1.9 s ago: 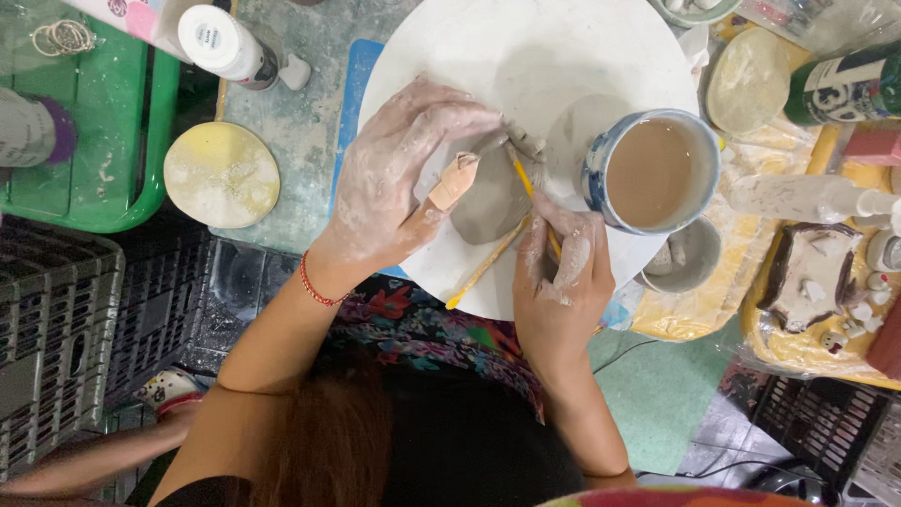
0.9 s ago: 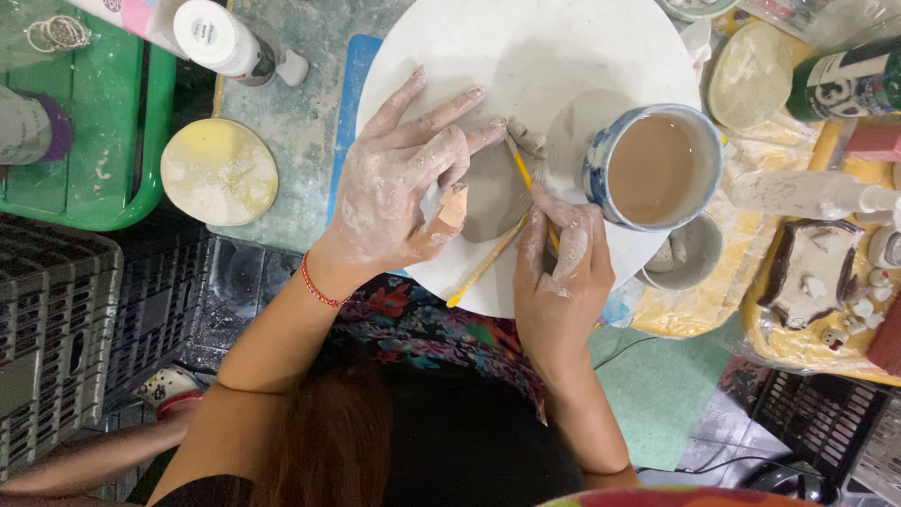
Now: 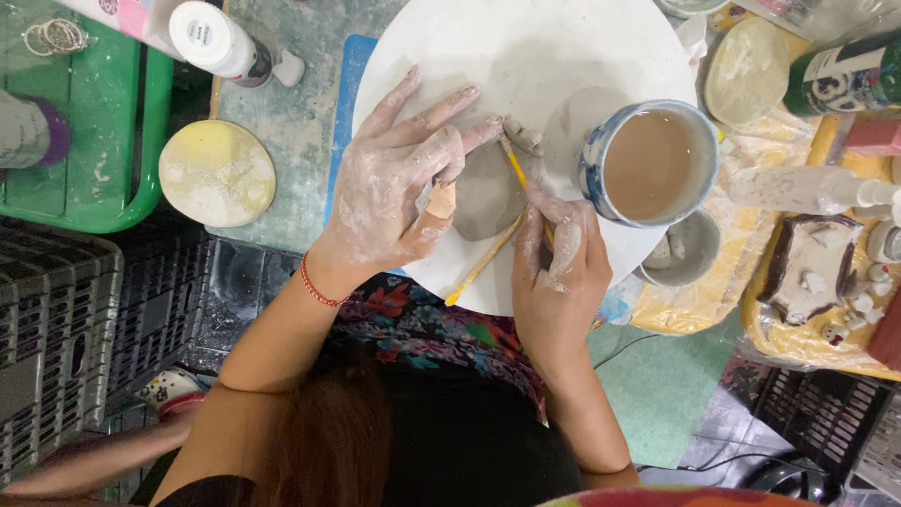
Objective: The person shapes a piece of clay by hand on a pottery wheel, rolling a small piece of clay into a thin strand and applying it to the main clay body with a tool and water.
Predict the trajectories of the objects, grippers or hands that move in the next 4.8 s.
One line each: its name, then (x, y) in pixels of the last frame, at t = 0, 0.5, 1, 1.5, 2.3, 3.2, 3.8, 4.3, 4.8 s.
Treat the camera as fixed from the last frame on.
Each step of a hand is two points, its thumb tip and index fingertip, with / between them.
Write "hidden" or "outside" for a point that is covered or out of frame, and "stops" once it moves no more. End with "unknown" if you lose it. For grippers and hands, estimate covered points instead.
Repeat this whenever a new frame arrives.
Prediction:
left hand: (459, 181)/(459, 170) (458, 179)/(456, 167) (450, 190)/(464, 154) (460, 188)/(437, 184) (463, 186)/(448, 184) (455, 186)/(448, 180) (441, 178)/(434, 181) (441, 176)/(438, 182) (440, 169)/(442, 175)

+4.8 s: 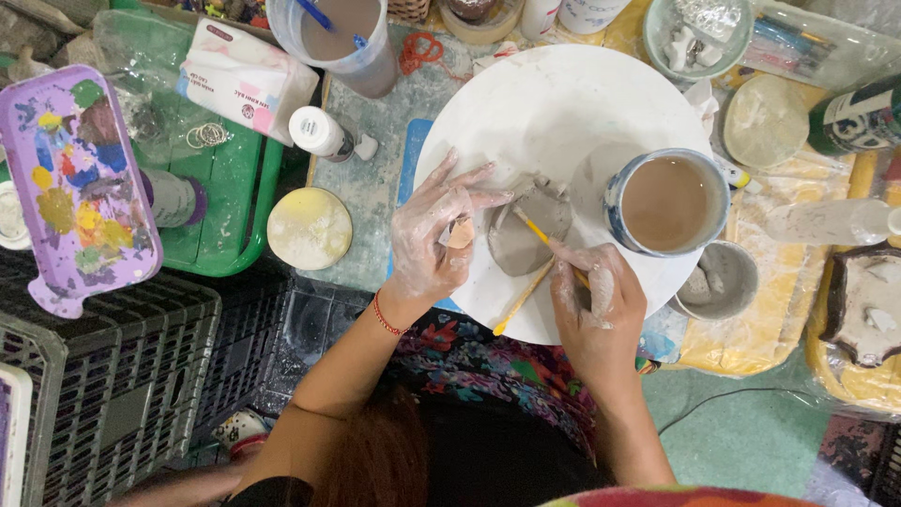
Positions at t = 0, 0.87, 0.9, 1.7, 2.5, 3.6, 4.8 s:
thin yellow clay brush: (550, 245) (546, 251) (546, 252) (539, 258) (587, 290) (594, 328) (599, 323)
left hand: (473, 213)/(478, 221) (465, 254)/(457, 264) (465, 255)/(456, 264) (464, 255)/(482, 228) (476, 306)/(467, 291) (441, 262)/(466, 276) (429, 261)/(467, 275)
right hand: (557, 264)/(560, 244) (556, 274)/(554, 248) (556, 273)/(554, 248) (551, 280)/(547, 254) (599, 309)/(603, 293) (609, 338)/(615, 328) (613, 329)/(614, 319)

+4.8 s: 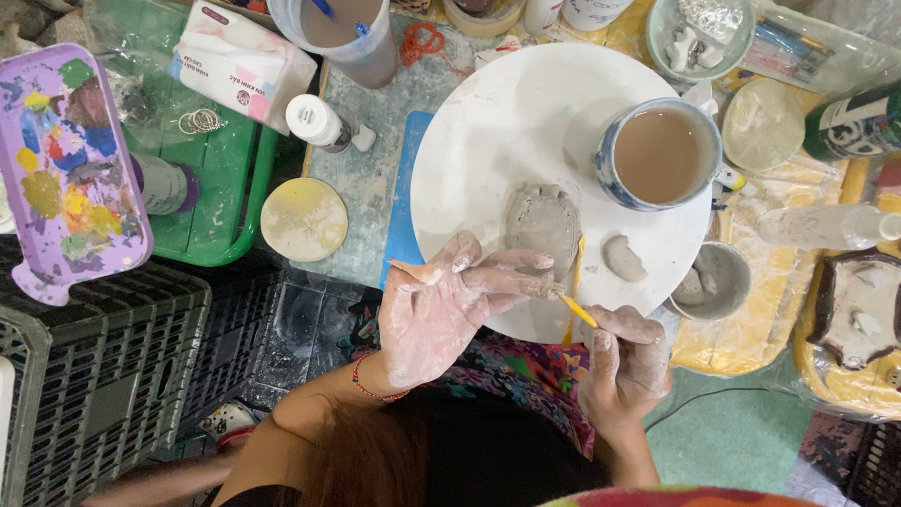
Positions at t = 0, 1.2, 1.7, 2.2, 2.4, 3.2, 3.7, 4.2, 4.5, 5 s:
thin yellow clay brush: (591, 323) (583, 322) (589, 317) (583, 313) (582, 310) (587, 279) (542, 248) (523, 253) (524, 255) (538, 268)
white round pottery wheel: (562, 193) (562, 193) (562, 193) (562, 193) (562, 193) (562, 193) (562, 193) (544, 187) stops
left hand: (425, 258)/(462, 273) (403, 253)/(445, 269) (421, 285)/(447, 275) (421, 289)/(437, 274) (421, 290)/(438, 272) (464, 283)/(445, 270) (500, 287)/(473, 273) stops
right hand: (605, 329)/(606, 319) (605, 338)/(609, 326) (606, 332)/(612, 320) (599, 326)/(607, 313) (600, 321)/(604, 307) (598, 293)/(605, 291) (546, 265)/(554, 259) (524, 277)/(528, 261) (527, 284)/(531, 263) (539, 293)/(548, 286)

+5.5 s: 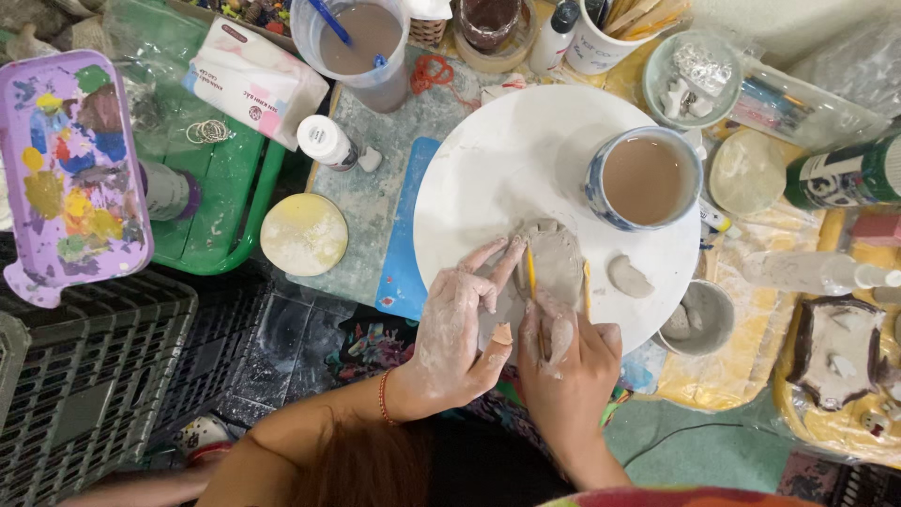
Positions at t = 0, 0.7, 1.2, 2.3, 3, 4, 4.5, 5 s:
thin yellow clay brush: (534, 286) (540, 289) (540, 305) (523, 312) (527, 317) (527, 321) (628, 329) (692, 353)
left hand: (510, 320)/(489, 306) (506, 322)/(484, 309) (506, 320)/(479, 307) (492, 331)/(474, 313) (492, 328)/(468, 313) (483, 326)/(464, 311) (471, 289)/(458, 283) (483, 287)/(457, 279)
right hand: (530, 312)/(540, 301) (541, 321)/(554, 309) (545, 338)/(550, 317) (521, 337)/(530, 324) (529, 344)/(536, 328) (535, 351)/(537, 332) (629, 352)/(643, 355) (728, 385)/(733, 366)

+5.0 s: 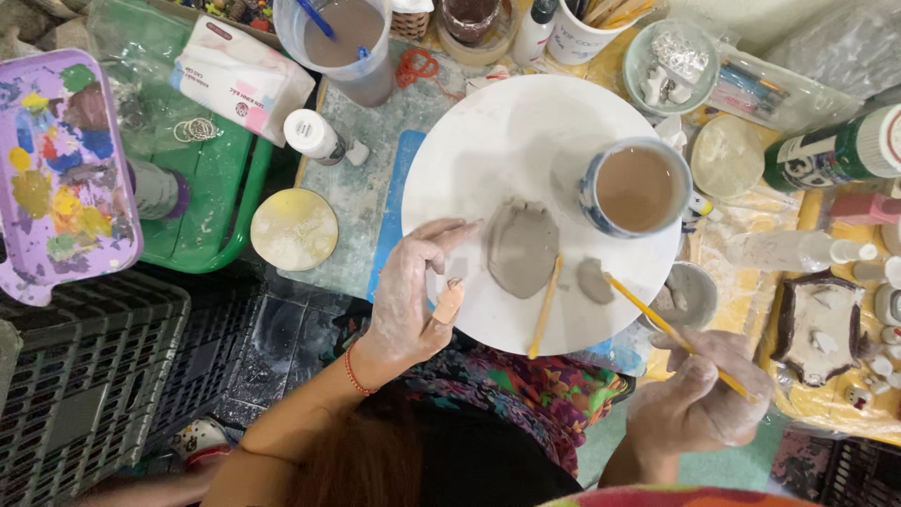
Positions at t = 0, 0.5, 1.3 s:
thin yellow clay brush: (673, 334) (580, 307) (529, 275)
flat oval gray clay slab: (522, 248) (541, 252) (539, 249)
left hand: (465, 273)/(439, 266) (489, 287)/(465, 280) (500, 300)/(468, 292)
right hand: (708, 363)/(713, 345) (589, 315)/(606, 320) (530, 293)/(540, 293)

